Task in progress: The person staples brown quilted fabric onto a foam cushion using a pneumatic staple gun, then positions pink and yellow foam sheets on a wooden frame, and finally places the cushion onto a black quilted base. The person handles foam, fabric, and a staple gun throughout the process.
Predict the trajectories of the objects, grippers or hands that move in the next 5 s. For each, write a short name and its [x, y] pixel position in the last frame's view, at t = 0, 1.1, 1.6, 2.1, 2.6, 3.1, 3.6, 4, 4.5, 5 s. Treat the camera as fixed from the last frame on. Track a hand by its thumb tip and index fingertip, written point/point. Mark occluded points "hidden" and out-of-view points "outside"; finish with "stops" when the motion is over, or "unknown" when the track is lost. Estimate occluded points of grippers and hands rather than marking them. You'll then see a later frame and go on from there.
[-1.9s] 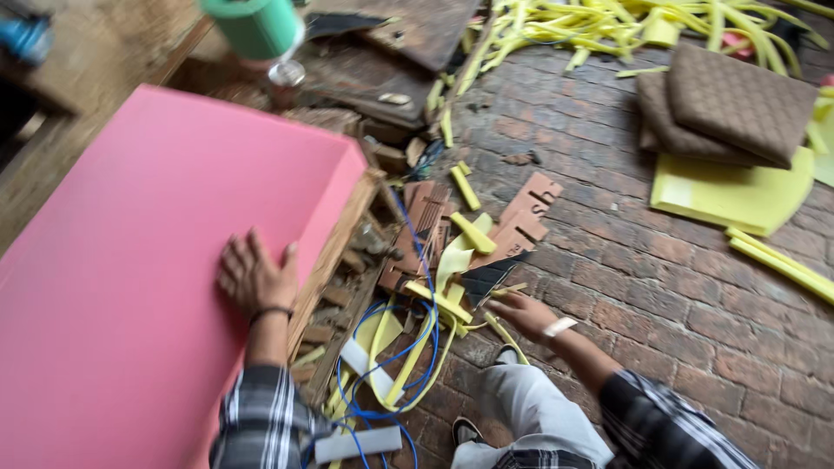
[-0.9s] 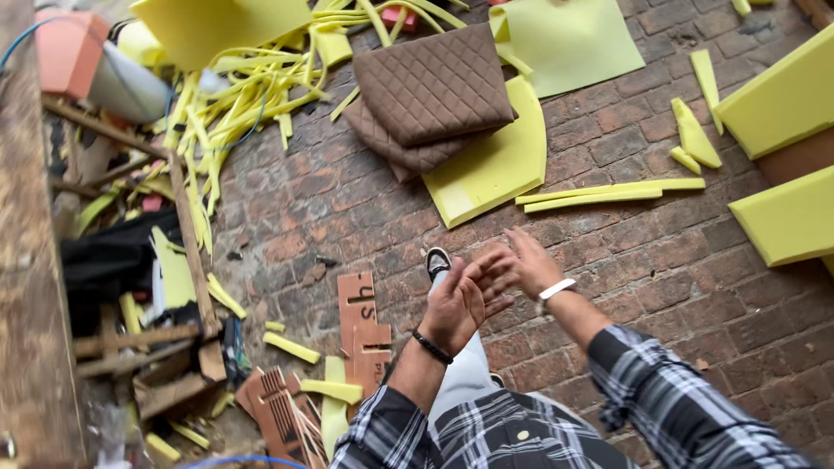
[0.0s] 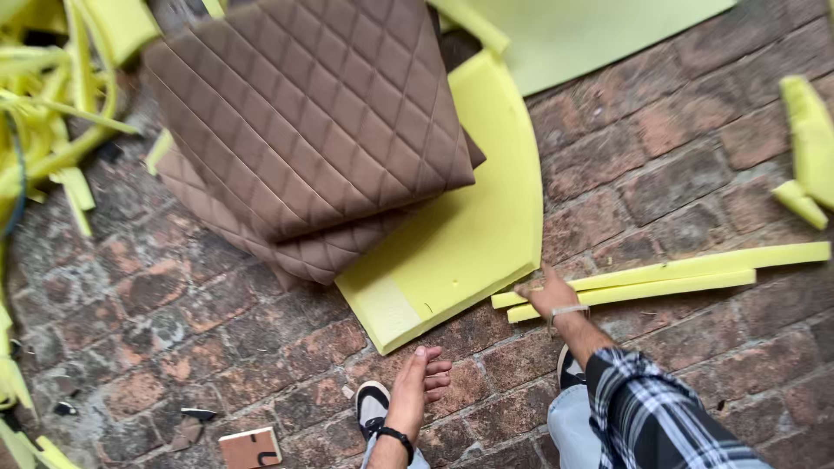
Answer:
yellow foam cushion with plywood back: [450, 221] [460, 216] [292, 320] outside outside outside outside outside outside outside
left hand: [416, 354]/[435, 356] [429, 277]/[435, 275] [258, 432]/[268, 400] outside outside outside outside outside outside outside
right hand: [516, 294]/[542, 266] [489, 268]/[499, 273] [499, 348]/[515, 337] [227, 395]/[293, 323] [100, 243]/[174, 268] outside/[8, 335] outside outside outside outside

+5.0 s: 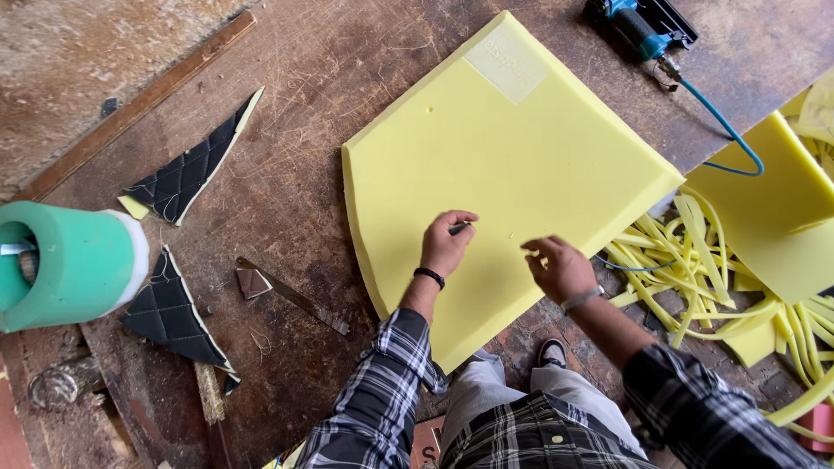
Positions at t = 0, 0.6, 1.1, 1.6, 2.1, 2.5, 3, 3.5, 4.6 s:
brown quilted fabric with black backing: outside outside outside outside outside outside outside [538, 68] [506, 189]
left hand: [471, 228]/[474, 221] [459, 284]/[443, 278] [423, 315]/[415, 315] [480, 207]/[465, 196] [617, 114]/[560, 86] [624, 117]/[559, 84] [595, 65]/[531, 64] [407, 176]/[392, 182] [540, 245]/[513, 215]
right hand: [526, 259]/[522, 252] [540, 212]/[532, 206] [530, 203]/[525, 204] [709, 165]/[705, 165] outside outside outside [673, 109]/[660, 124] [643, 322]/[662, 340]

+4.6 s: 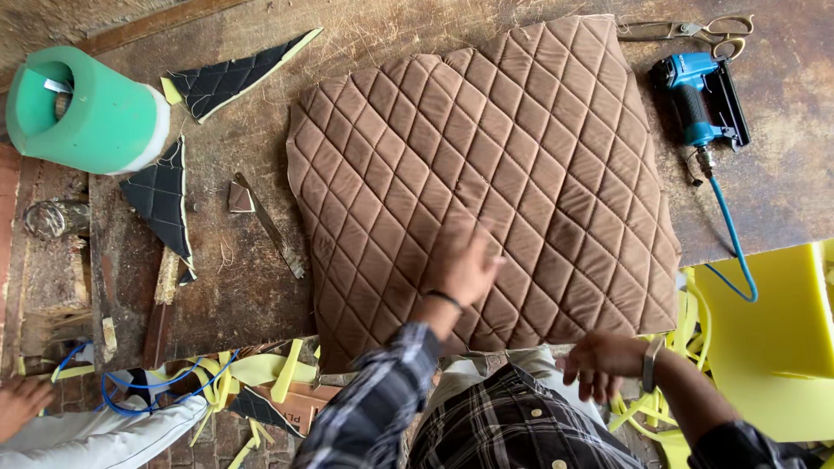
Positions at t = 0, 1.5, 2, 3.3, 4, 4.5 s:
yellow foam cushion with plywood back: [509, 172] [509, 172] [452, 263] hidden hidden hidden
brown quilted fabric with black backing: [482, 195] [514, 167] [664, 72] [512, 199] [498, 207] [497, 216]
left hand: [499, 259]/[487, 223] [506, 283]/[511, 275] [347, 198]/[344, 195] [320, 264]/[286, 254] [329, 309]/[288, 303] [552, 314]/[548, 270]
right hand: [560, 362]/[572, 383] [690, 82]/[695, 65] [509, 336]/[482, 314] [598, 309]/[601, 313] [642, 302]/[651, 310] [566, 306]/[576, 269]

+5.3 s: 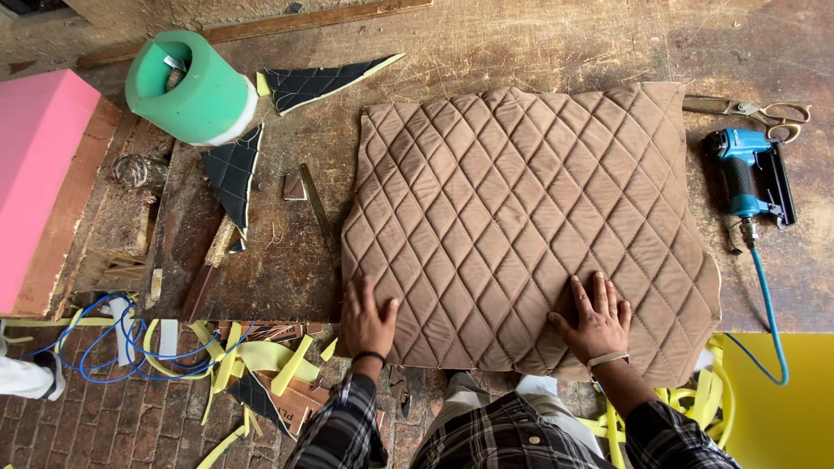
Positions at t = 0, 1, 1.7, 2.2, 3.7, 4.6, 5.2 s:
brown quilted fabric with black backing: [528, 232] [523, 227] [567, 164] hidden [619, 21] stops
left hand: [394, 299]/[363, 277] [439, 328]/[451, 283] [467, 239]/[472, 180] [465, 236]/[417, 208] [366, 228]/[361, 234] [375, 228]/[366, 232] [369, 224]/[361, 228]
right hand: [551, 316]/[576, 276] [544, 358]/[569, 304] [511, 196]/[502, 168] unknown

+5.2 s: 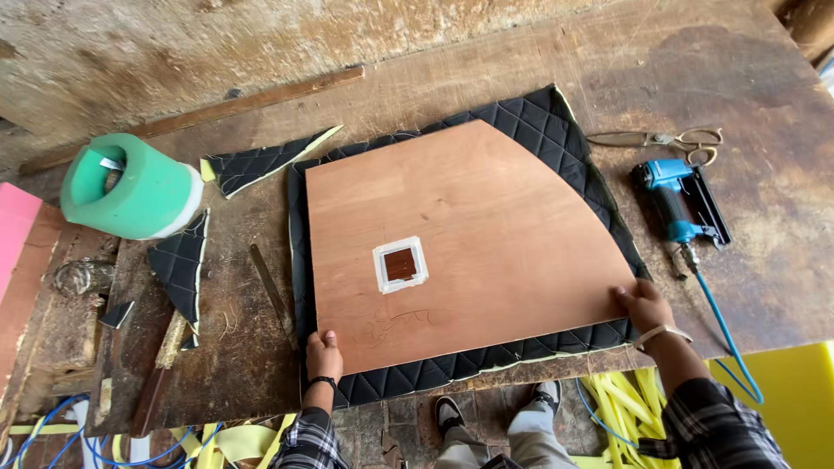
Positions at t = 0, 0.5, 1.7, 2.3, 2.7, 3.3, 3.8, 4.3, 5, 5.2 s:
yellow foam cushion with plywood back: [463, 250] [456, 236] [450, 208] stops
brown quilted fabric with black backing: [534, 137] [534, 137] [675, 60] [662, 54] [683, 31] [635, 54] [626, 59] [616, 63] [614, 87] [598, 94]
blue pneumatic staple gun: [679, 202] [679, 202] [679, 202] [679, 202] [679, 202] [679, 202] [679, 202] [666, 158] [687, 246] [697, 304]
left hand: [327, 324]/[320, 327] [331, 322]/[323, 325] [620, 248]/[568, 213] [618, 246]/[566, 211] [619, 245]/[567, 208] [642, 259]/[582, 212] [640, 252]/[580, 212] [627, 244]/[589, 208] [623, 251]/[609, 246] [625, 258]/[608, 256]
right hand: [610, 280]/[619, 275] [602, 274]/[615, 276] [632, 275]/[643, 290] [635, 272]/[651, 288] [643, 267]/[657, 288] [605, 247]/[613, 256] [600, 246]/[616, 249] [661, 185]/[681, 158] [683, 267]/[693, 260] [679, 312]/[690, 321]

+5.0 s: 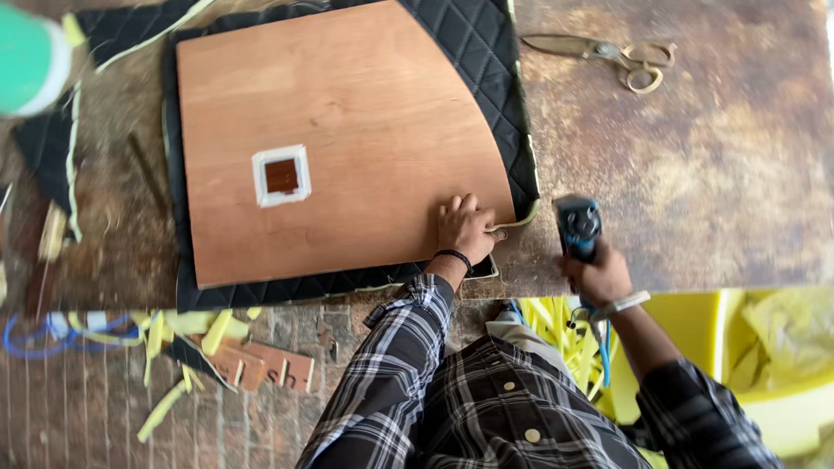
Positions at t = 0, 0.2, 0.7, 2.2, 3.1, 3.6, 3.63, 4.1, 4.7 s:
brown quilted fabric with black backing: [476, 59] [464, 65] [472, 77] [360, 43] [248, 58] [258, 44] [259, 42] [313, 50] [390, 49]
blue pneumatic staple gun: [579, 232] [548, 304] [502, 317] [305, 206] [210, 174] [210, 174] [210, 174] [210, 174] [286, 195]
left hand: [504, 237]/[490, 231] [501, 248]/[485, 244] [501, 259]/[490, 257] [247, 183]/[214, 160] [177, 115]/[193, 119] [205, 105]/[226, 103] [205, 103]/[226, 102] [226, 102]/[214, 77] [243, 102]/[227, 72]
right hand: [561, 260]/[577, 249] [535, 313]/[544, 322] [502, 322]/[505, 318] [337, 241]/[339, 204] [169, 90]/[191, 107] [158, 73]/[176, 97] [158, 73]/[176, 96] [312, 183]/[327, 181] [349, 239]/[379, 207]

